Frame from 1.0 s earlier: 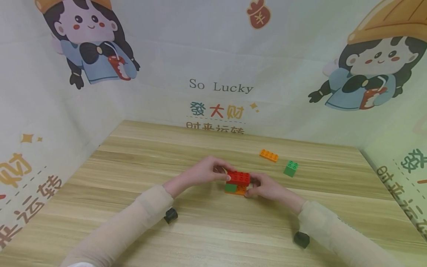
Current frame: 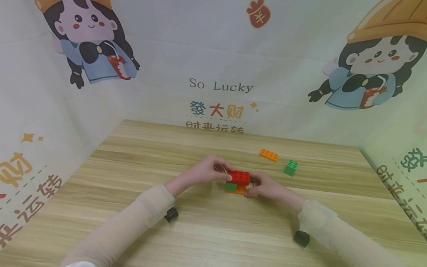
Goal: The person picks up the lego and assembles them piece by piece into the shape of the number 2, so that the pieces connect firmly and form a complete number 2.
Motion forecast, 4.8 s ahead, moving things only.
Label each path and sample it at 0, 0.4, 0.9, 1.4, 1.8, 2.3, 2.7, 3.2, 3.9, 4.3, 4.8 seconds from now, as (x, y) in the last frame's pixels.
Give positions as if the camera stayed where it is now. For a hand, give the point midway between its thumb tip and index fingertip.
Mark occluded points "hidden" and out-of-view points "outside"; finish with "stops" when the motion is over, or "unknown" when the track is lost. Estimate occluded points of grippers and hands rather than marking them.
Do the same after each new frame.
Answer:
right hand: (236, 181) (236, 182) (236, 182) (236, 183) (236, 182) (237, 182) (237, 182) (237, 182) (253, 166) (261, 158) (273, 159)

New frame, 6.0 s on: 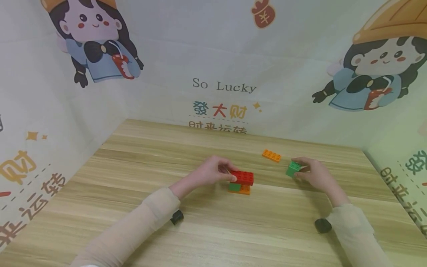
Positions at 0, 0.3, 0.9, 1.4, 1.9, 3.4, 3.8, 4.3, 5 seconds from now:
green square lego brick: (294, 169) (290, 168) (281, 166) (269, 166) (261, 166) (250, 170) stops
right hand: (282, 164) (279, 162) (272, 162) (262, 162) (254, 162) (243, 166) stops

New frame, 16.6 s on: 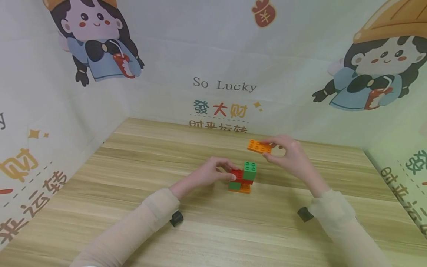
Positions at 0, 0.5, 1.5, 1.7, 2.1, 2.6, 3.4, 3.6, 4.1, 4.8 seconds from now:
flat orange lego plate: (260, 147) (254, 149) (247, 155) (247, 156) (246, 156) (245, 159) (244, 162) stops
right hand: (254, 148) (248, 149) (242, 155) (242, 156) (241, 156) (240, 159) (239, 162) (239, 163) (241, 162) (243, 162)

